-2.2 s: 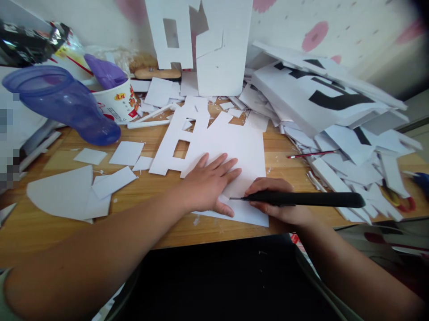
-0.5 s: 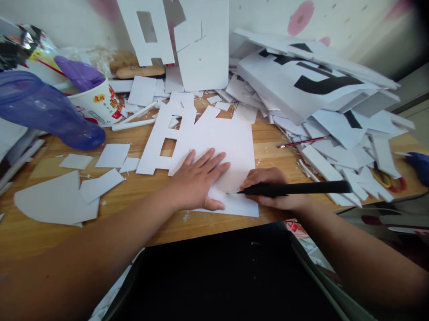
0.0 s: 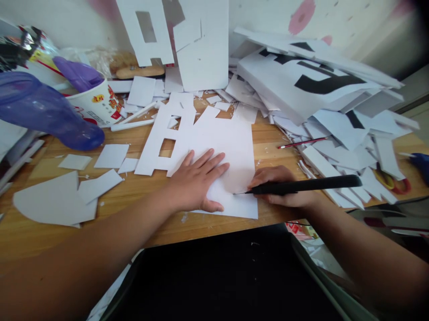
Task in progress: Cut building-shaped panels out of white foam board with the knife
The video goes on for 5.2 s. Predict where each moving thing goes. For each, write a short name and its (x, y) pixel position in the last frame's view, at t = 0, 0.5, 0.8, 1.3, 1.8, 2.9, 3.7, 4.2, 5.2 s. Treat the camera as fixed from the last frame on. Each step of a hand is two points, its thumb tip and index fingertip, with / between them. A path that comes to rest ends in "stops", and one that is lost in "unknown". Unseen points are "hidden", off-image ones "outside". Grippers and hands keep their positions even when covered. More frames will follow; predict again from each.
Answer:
white foam board panel with window cutouts: (206, 150) (206, 150) (206, 150) (206, 150) (206, 150) (193, 152) (200, 165) stops
black utility knife: (296, 186) (294, 171) (291, 161) (291, 153) (342, 168) (283, 176) (311, 200) (290, 219) (262, 218)
left hand: (221, 208)/(226, 165) (220, 209)/(226, 166) (220, 211)/(225, 166) (217, 210)/(225, 166) (220, 211)/(225, 167) (121, 133)/(117, 131) (142, 189)/(142, 178) (213, 233)/(219, 221) (207, 224)/(217, 210)
right hand: (262, 200)/(251, 191) (269, 193)/(254, 184) (271, 185)/(254, 180) (273, 176)/(257, 173) (292, 177)/(288, 171) (294, 161)/(282, 151) (299, 187)/(289, 166) (284, 199)/(274, 174) (257, 216)/(246, 189)

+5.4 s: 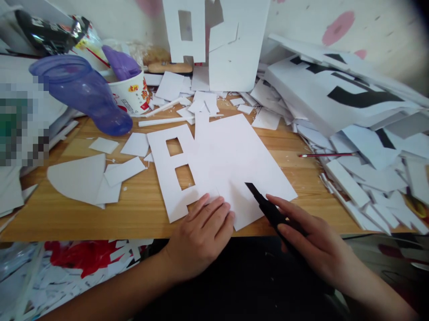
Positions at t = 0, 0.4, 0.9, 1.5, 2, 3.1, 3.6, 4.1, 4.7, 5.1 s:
black utility knife: (283, 229) (272, 231) (259, 209) (244, 185) (243, 186) (266, 180) (273, 178) (273, 177) (309, 163) (309, 166)
left hand: (226, 225)/(234, 216) (226, 226)/(233, 220) (229, 231)/(238, 221) (228, 231)/(236, 221) (228, 231)/(236, 220) (228, 227)/(239, 219) (229, 227)/(238, 219) (227, 226)/(238, 219) (230, 230)/(237, 220) (216, 229)/(224, 221)
right hand: (279, 225)/(267, 197) (271, 240)/(258, 211) unknown

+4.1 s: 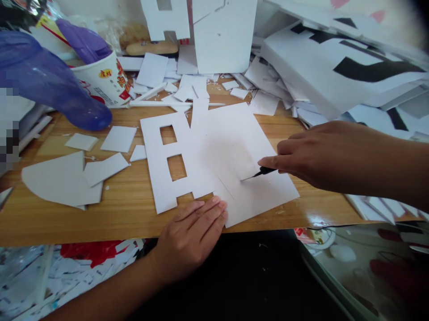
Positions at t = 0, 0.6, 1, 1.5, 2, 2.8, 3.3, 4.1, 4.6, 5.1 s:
white foam board panel with window cutouts: (212, 156) (212, 156) (212, 156) (210, 158) (209, 113) (211, 66) (183, 63) (184, 70) (185, 65) (190, 65)
black utility knife: (266, 169) (306, 152) (306, 154) (330, 179) stops
left hand: (218, 223)/(229, 216) (220, 227)/(228, 217) (203, 228)/(211, 220) (166, 192)/(163, 174) (112, 121)/(146, 114) (146, 69)/(158, 66) unknown
right hand: (276, 160)/(267, 161) (311, 159)/(293, 143) (305, 162)/(304, 145) (274, 167)/(274, 152) (323, 111)/(322, 102) (281, 84)/(260, 74) (284, 75)/(259, 69) (281, 81)/(262, 76) (286, 78)/(275, 70) (288, 76)/(284, 63)

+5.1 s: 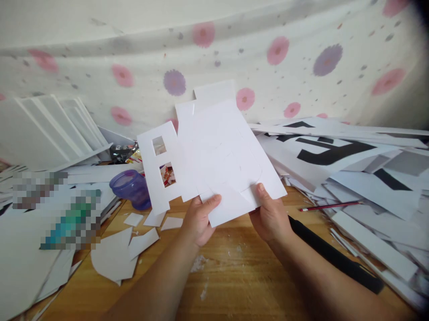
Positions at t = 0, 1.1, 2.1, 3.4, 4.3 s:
white foam board panel with window cutouts: (208, 162) (212, 157) (229, 165) (256, 166) (254, 164)
left hand: (223, 196)/(219, 180) (209, 190)/(220, 181) (206, 158)/(192, 140) (235, 163)/(246, 157) (213, 195)/(231, 174)
right hand: (256, 183)/(258, 168) (234, 218)/(236, 184) (268, 190)/(258, 174) (250, 203)/(244, 187) (261, 193)/(252, 172)

